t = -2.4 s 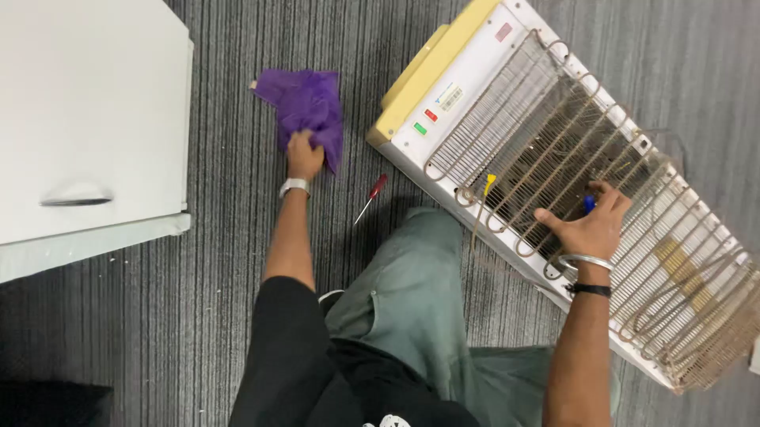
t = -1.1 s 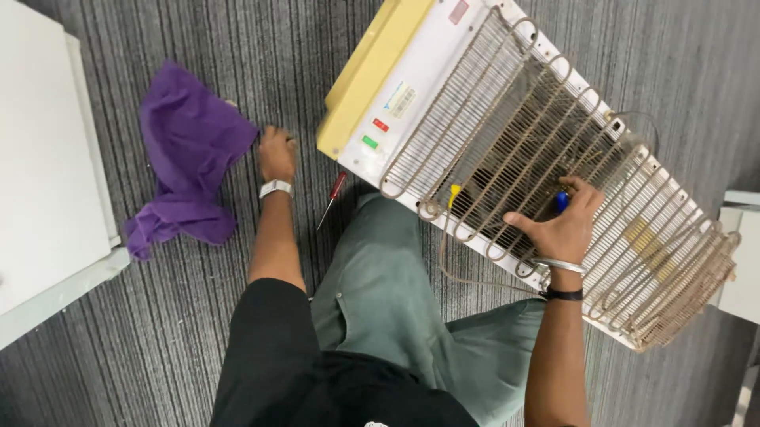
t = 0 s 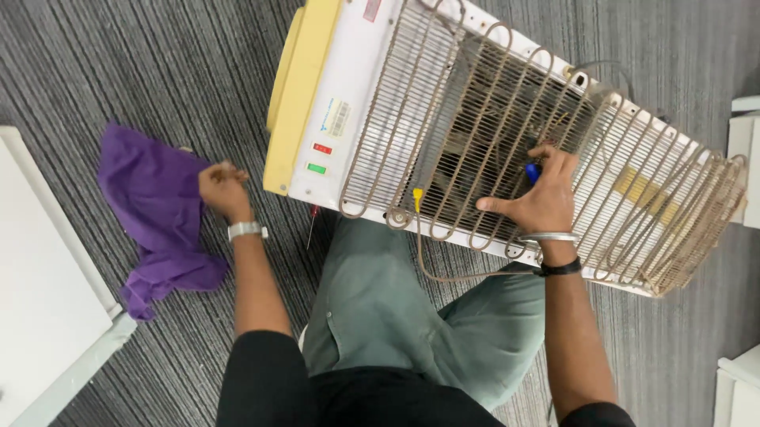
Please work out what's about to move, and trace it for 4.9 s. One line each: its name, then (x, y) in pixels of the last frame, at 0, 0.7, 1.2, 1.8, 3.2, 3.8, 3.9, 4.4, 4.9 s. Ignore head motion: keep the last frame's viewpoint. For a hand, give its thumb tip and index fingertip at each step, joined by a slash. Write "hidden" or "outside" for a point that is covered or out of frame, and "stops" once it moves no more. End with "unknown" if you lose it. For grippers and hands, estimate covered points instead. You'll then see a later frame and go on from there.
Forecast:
blue-handled screwdriver: (532, 173) (543, 182) (543, 188) (548, 184) (553, 187) stops
small metal screw: hidden hidden hidden (368, 220) (358, 202) hidden hidden hidden hidden
left hand: (227, 163)/(224, 164) (352, 149)/(345, 145) (332, 130)/(327, 126) (364, 222)/(363, 211) (357, 206)/(358, 202) (358, 206)/(359, 198) (358, 208)/(358, 200) (359, 205)/(360, 197) (352, 204)/(359, 197)
right hand: (477, 201)/(539, 154) (486, 213)/(547, 165) (486, 218)/(544, 171) (485, 212)/(544, 170) (484, 206)/(546, 168) (485, 205)/(548, 166) (483, 204)/(548, 167) (489, 202)/(549, 167) (492, 201)/(553, 165)

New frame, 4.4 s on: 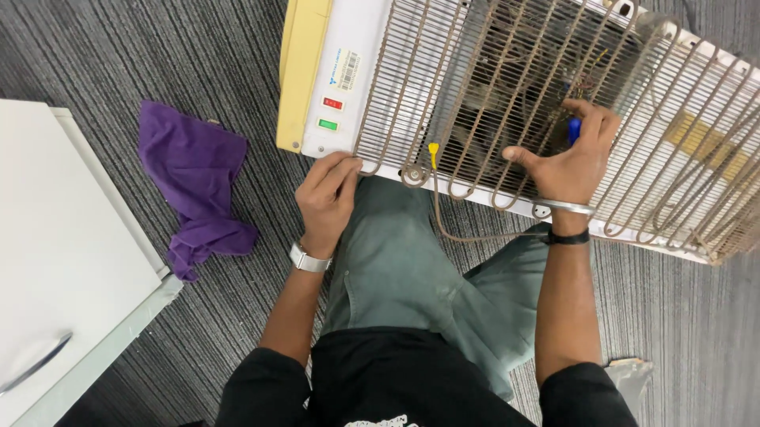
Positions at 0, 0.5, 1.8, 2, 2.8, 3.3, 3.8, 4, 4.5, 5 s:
blue-handled screwdriver: (574, 128) (576, 130) (575, 123) (576, 125) (575, 119) (588, 131) (425, 179) (400, 187) (389, 185) (381, 156)
left hand: (355, 166)/(354, 157) (349, 166)/(354, 157) (352, 166)/(347, 161) (356, 167)/(353, 164) (339, 145)/(333, 132) (382, 117)/(360, 116) (380, 121)/(354, 119) (380, 123)/(354, 119) (381, 123)/(355, 120) (363, 170)/(357, 152)
right hand: (499, 157)/(568, 111) (504, 155)/(572, 108) (507, 155)/(571, 105) (498, 151)/(572, 108) (509, 154)/(572, 102) (545, 116)/(566, 111) (413, 179)/(419, 170) (388, 188)/(400, 180) (376, 185)/(387, 178) (356, 159)/(375, 152)

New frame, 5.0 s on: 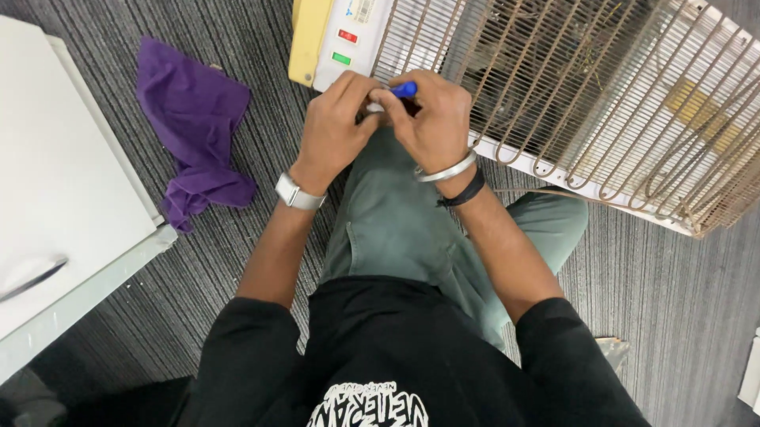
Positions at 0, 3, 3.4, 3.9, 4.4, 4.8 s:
left hand: (379, 110)/(376, 88) (390, 49)/(373, 53) (393, 47)/(375, 53) (398, 44)/(379, 52) (396, 44)/(382, 47) (391, 39)/(383, 45)
right hand: (376, 92)/(396, 87) (403, 85)/(410, 73) (408, 84)/(410, 71) (406, 94)/(407, 85) (398, 87)/(407, 72) (388, 77)/(398, 65)

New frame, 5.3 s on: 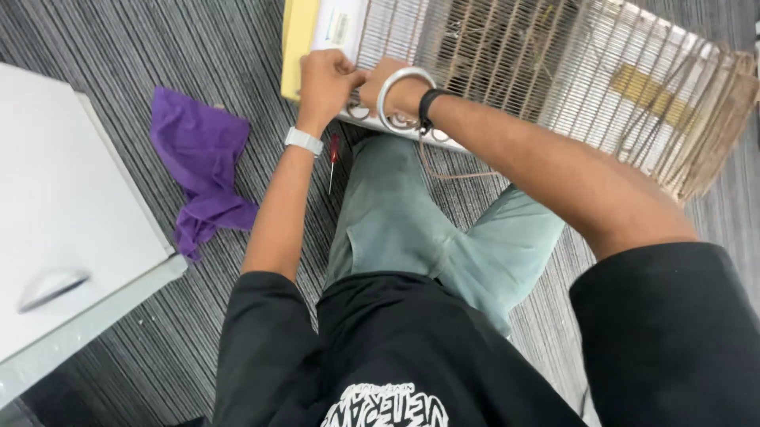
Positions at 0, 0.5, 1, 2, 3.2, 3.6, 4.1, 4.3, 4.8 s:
purple cloth: (202, 164) (202, 164) (202, 164) (202, 164) (156, 131) (147, 168) stops
blue-handled screwdriver: hidden hidden (521, 130) (593, 201) (493, 137) (497, 137) (508, 180) (488, 154) (486, 184)
left hand: (366, 68)/(347, 73) (357, 64)/(346, 69) (363, 73)/(346, 80) (349, 140)/(325, 127) (168, 167)/(132, 158) (135, 5)/outside (131, 6)/(129, 8) outside (327, 130)/(335, 127)
right hand: (366, 105)/(379, 93) (347, 99)/(354, 97) (511, 130)/(509, 136) (571, 190)/(584, 191) (468, 132)/(493, 127) (474, 137)/(500, 134) (486, 178)/(512, 170) (465, 153)/(492, 144) (483, 182)/(495, 156)

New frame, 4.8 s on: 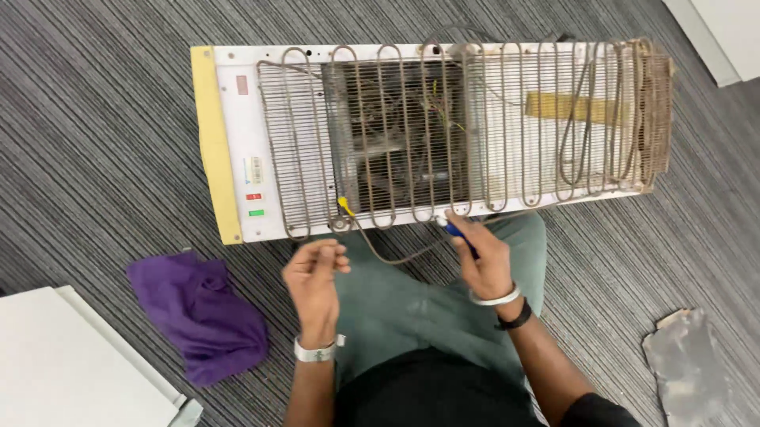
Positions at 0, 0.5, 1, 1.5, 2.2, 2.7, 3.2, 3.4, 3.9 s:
blue-handled screwdriver: (457, 235) (466, 292) (533, 279) (559, 273) (433, 59) (340, 14) (337, 17) (331, 25) (320, 23)
small metal screw: hidden (423, 269) (488, 259) (512, 246) (378, 71) hidden hidden hidden hidden
left hand: (324, 244)/(329, 239) (415, 263)/(421, 261) (480, 252)/(484, 253) (507, 240)/(508, 242) (374, 74)/(369, 68) (322, 73)/(323, 69) (314, 67)/(316, 62) (315, 66)/(314, 60) (321, 49)/(314, 40)
right hand: (455, 234)/(453, 212) (465, 295)/(468, 284) (530, 280)/(533, 277) (558, 277)/(564, 272) (433, 58)/(439, 50) (323, 29)/(331, 22) (318, 27)/(328, 22) (313, 36)/(323, 27) (309, 43)/(324, 20)

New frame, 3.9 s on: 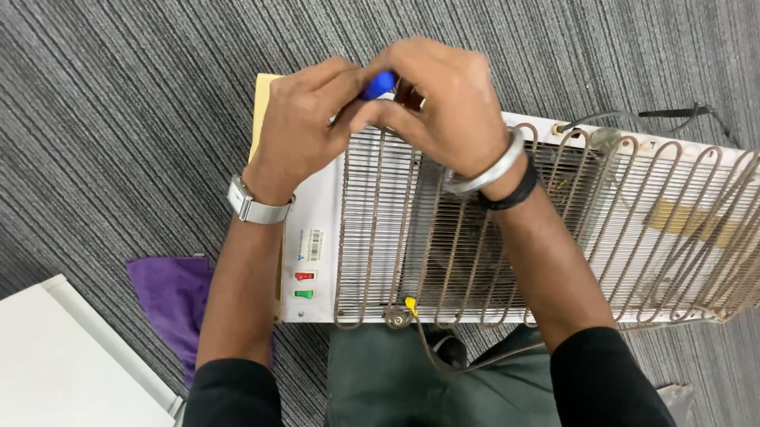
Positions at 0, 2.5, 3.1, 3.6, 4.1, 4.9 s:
blue-handled screwdriver: (378, 87) hidden hidden (367, 67) (714, 201) (616, 230)
thin copper tube with yellow tip: (451, 370) (451, 370) (451, 370) (451, 370) (451, 370) (413, 306)
left hand: (370, 99)/(363, 86) (350, 63)/(345, 61) (335, 68)/(349, 66) (363, 63)/(363, 57) (316, 167)/(284, 142) (333, 169)/(322, 156)
right hand: (353, 116)/(386, 81) (368, 53)/(367, 50) (373, 60)/(362, 59) (357, 73)/(378, 52) outside/(758, 210) (621, 233)/(596, 230)

